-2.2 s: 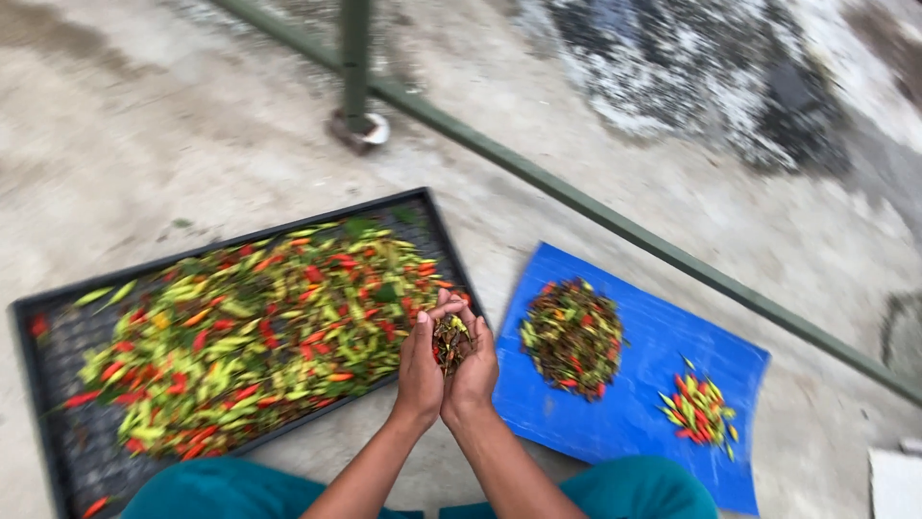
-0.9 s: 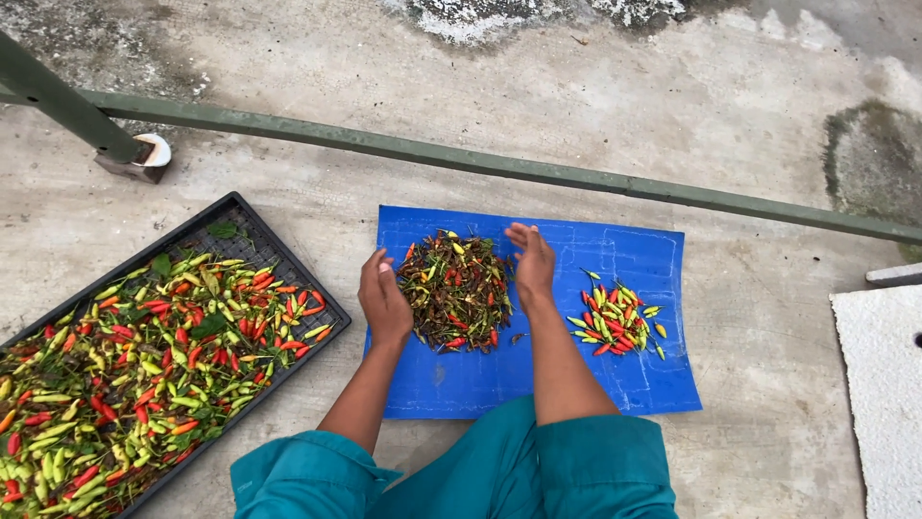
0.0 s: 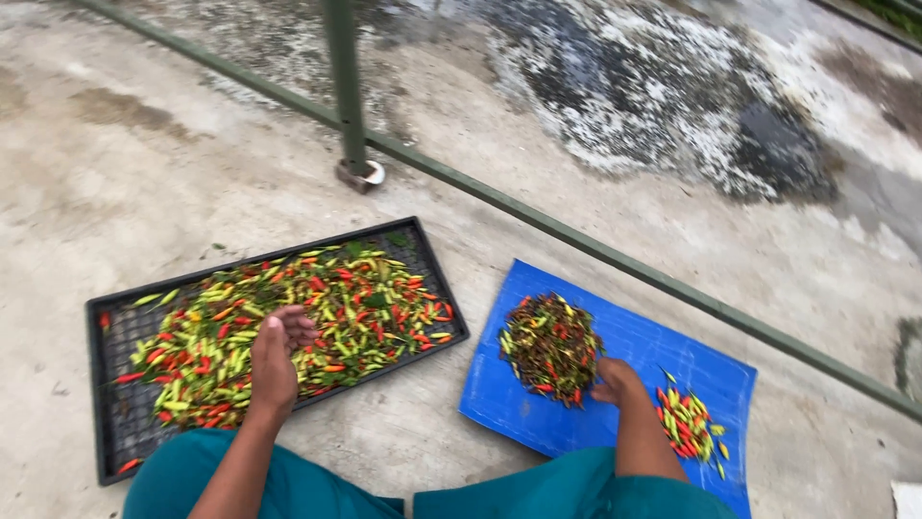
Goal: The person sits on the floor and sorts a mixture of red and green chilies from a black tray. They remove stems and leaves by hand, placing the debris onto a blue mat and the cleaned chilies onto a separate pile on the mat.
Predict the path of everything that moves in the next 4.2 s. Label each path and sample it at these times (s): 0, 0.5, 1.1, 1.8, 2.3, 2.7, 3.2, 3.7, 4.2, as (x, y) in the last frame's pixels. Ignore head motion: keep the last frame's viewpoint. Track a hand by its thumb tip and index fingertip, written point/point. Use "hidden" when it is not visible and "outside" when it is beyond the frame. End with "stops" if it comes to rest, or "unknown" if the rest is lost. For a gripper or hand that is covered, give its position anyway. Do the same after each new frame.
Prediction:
handful of stems, leaves and chilies: hidden hidden hidden hidden (286, 301) (292, 284) (282, 298) (267, 302) (253, 306)
left hand: (268, 321)/(302, 313) (140, 351)/(153, 344) (137, 336)/(159, 330) (167, 320)/(183, 321) (203, 306)/(220, 307) (240, 287)/(274, 270) (254, 291)/(274, 287) (244, 298)/(272, 287) (233, 292)/(253, 286)
right hand: (594, 363)/(608, 366) (387, 332)/(388, 327) (246, 343)/(244, 297) (280, 340)/(264, 309) (295, 304)/(301, 278) (300, 295)/(297, 272) (293, 275)/(280, 271) (282, 298)/(266, 282) (280, 304)/(286, 264)

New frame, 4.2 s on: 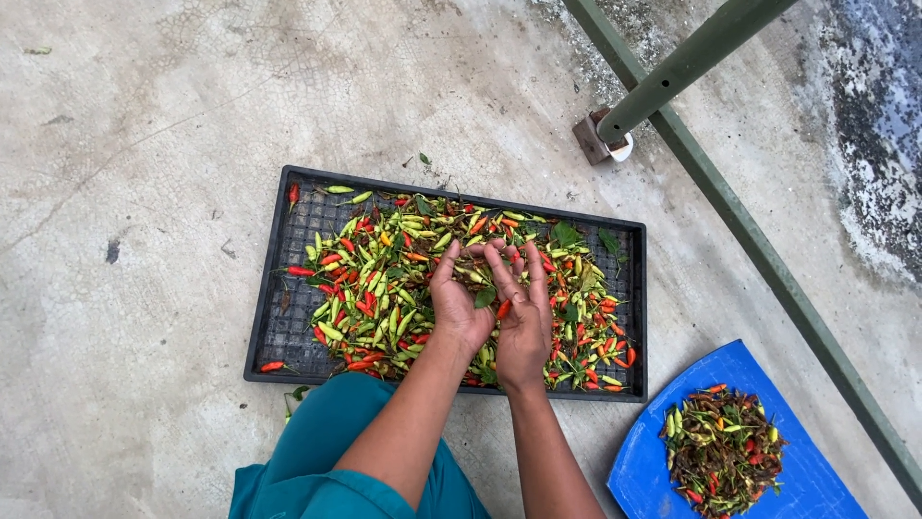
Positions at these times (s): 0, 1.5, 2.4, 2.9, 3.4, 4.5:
handful of stems, leaves and chilies: (477, 275) (486, 271) (490, 264) (490, 265) (509, 284) (827, 483)
left hand: (456, 243)/(484, 251) (465, 225)/(488, 252) (467, 225)/(495, 232) (459, 229)/(498, 230) (489, 242)/(509, 248) (844, 466)/(817, 428)
right hand: (516, 297)/(534, 245) (544, 285)/(552, 268) (498, 286)/(494, 282) (524, 273)/(514, 271) (540, 281)/(534, 270) (828, 459)/(808, 436)

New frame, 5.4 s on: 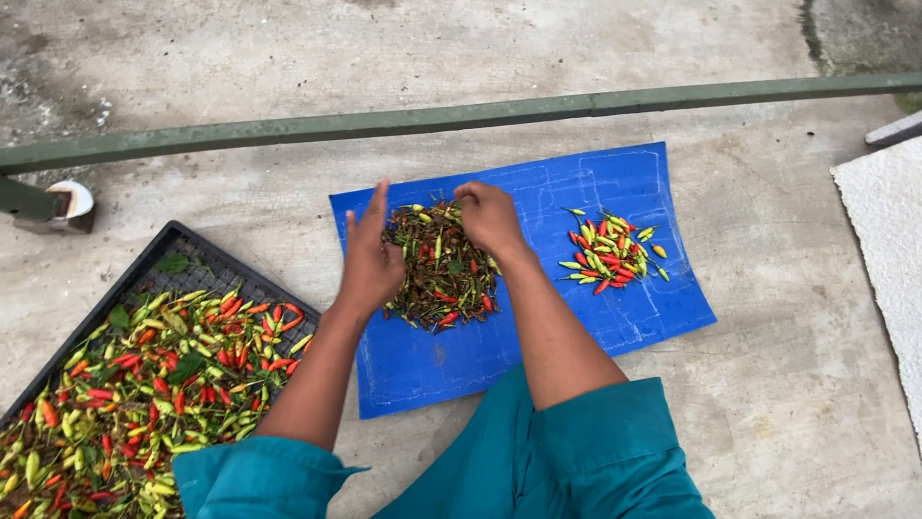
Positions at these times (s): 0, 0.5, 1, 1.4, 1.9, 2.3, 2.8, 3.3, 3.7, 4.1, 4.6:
handful of red and green chilies: hidden hidden hidden (247, 318) (190, 366) (203, 366) (213, 364) (186, 372) (190, 372) (188, 371) (201, 366)
left hand: (390, 252)/(383, 181) (160, 393)/(157, 380) (162, 389)/(163, 376) (193, 340)/(223, 319) (162, 343)/(186, 353) (176, 346)/(207, 348) (180, 348)/(211, 340) (164, 349)/(187, 360) (170, 349)/(190, 361) (155, 349)/(193, 345) (176, 345)/(202, 340)
right hand: (467, 198)/(453, 195) (350, 262)/(337, 260) (301, 317)/(304, 312) (251, 329)/(250, 329) (284, 330)/(301, 329) (276, 332)/(297, 329) (208, 346)/(211, 342) (309, 339)/(301, 334) (310, 335)/(313, 324) (296, 334)/(299, 331) (290, 336)/(294, 338)

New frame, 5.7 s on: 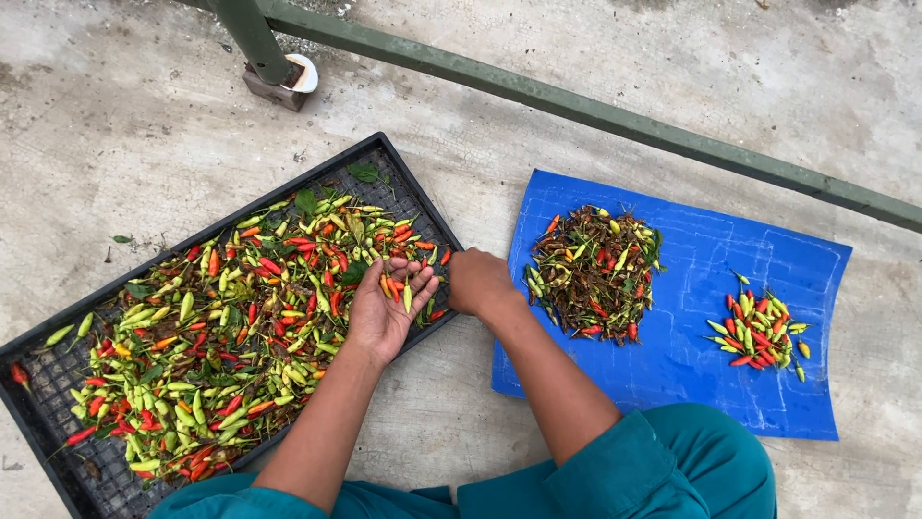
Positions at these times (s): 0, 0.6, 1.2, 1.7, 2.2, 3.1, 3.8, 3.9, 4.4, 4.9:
handful of red and green chilies: (395, 290) (393, 287) (378, 284) (404, 290) (382, 282) (392, 293) (383, 285) (376, 285) (379, 282) (354, 272)
left hand: (379, 259)/(401, 265) (371, 252)/(396, 261) (358, 253)/(383, 262) (388, 254)/(408, 266) (361, 250)/(387, 260) (370, 250)/(391, 270) (366, 254)/(387, 265) (362, 255)/(380, 266) (362, 250)/(387, 260) (329, 241)/(355, 252)
right hand: (451, 293)/(460, 282) (408, 254)/(403, 269) (431, 300)/(438, 301) (415, 276)/(420, 286) (427, 299)/(447, 292) (437, 259)/(436, 265) (412, 260)/(416, 267) (419, 271)/(423, 279) (385, 274)/(406, 279) (429, 288)/(433, 287)

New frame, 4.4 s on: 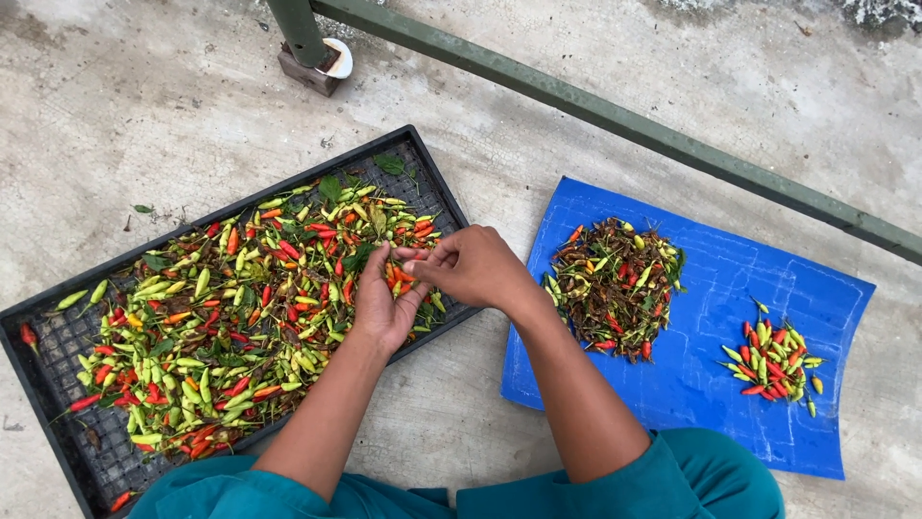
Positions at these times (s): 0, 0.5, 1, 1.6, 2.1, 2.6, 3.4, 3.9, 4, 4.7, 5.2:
handful of red and green chilies: (398, 277) (375, 265) (373, 256) (372, 252) (381, 250) (379, 251) (401, 261) (365, 250) stops
left hand: (383, 243)/(408, 256) (353, 231)/(377, 245) (361, 219)/(382, 235) (355, 223)/(378, 233) (358, 221)/(382, 227) (356, 222)/(381, 230) (376, 231)/(400, 237) (346, 225)/(362, 232) (343, 225)/(358, 231) (337, 222)/(355, 230) (337, 220)/(355, 228)
right hand: (409, 271)/(428, 277) (447, 287)/(451, 287) (444, 226)/(433, 221) (449, 231)/(448, 225) (468, 250)/(463, 247) (462, 276)/(460, 272) (426, 255)/(424, 250) (414, 329)/(416, 323) (421, 326)/(421, 317) (433, 314)/(435, 309) (426, 301)/(411, 260)

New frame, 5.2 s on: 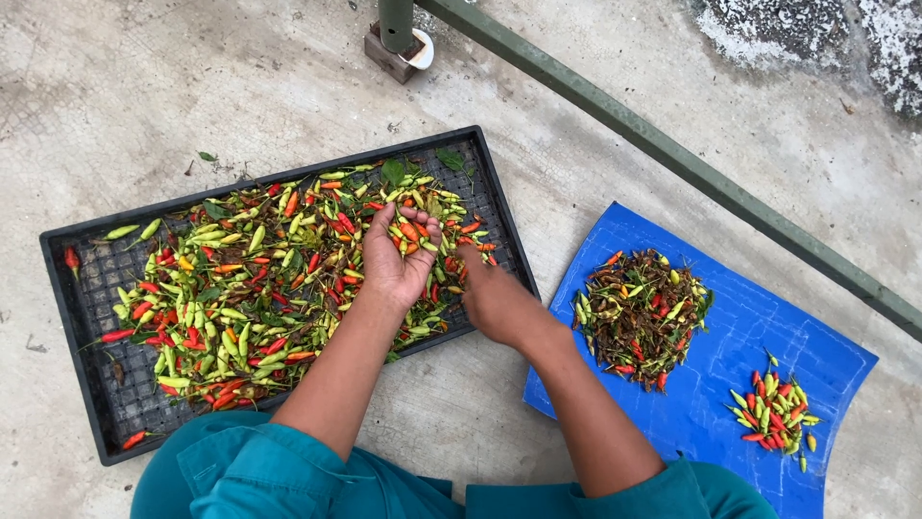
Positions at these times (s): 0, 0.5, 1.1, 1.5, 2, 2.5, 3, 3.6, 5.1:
handful of red and green chilies: (411, 234) (408, 232) (408, 233) (411, 234) (411, 235) (411, 235) (411, 235) (442, 254) (408, 228)
left hand: (393, 204)/(410, 215) (394, 202)/(412, 213) (393, 202)/(411, 215) (393, 204)/(411, 216) (394, 204)/(414, 217) (396, 205)/(414, 217) (396, 204)/(415, 216) (437, 225)/(454, 235) (390, 192)/(412, 203)
right hand: (468, 297)/(458, 255) (420, 338)/(436, 314) (451, 308)/(457, 312) (476, 278)/(481, 273) (492, 267)/(483, 262) (504, 246)/(490, 259) (471, 277)/(473, 268) (455, 243)/(462, 221) (473, 222)/(474, 217)

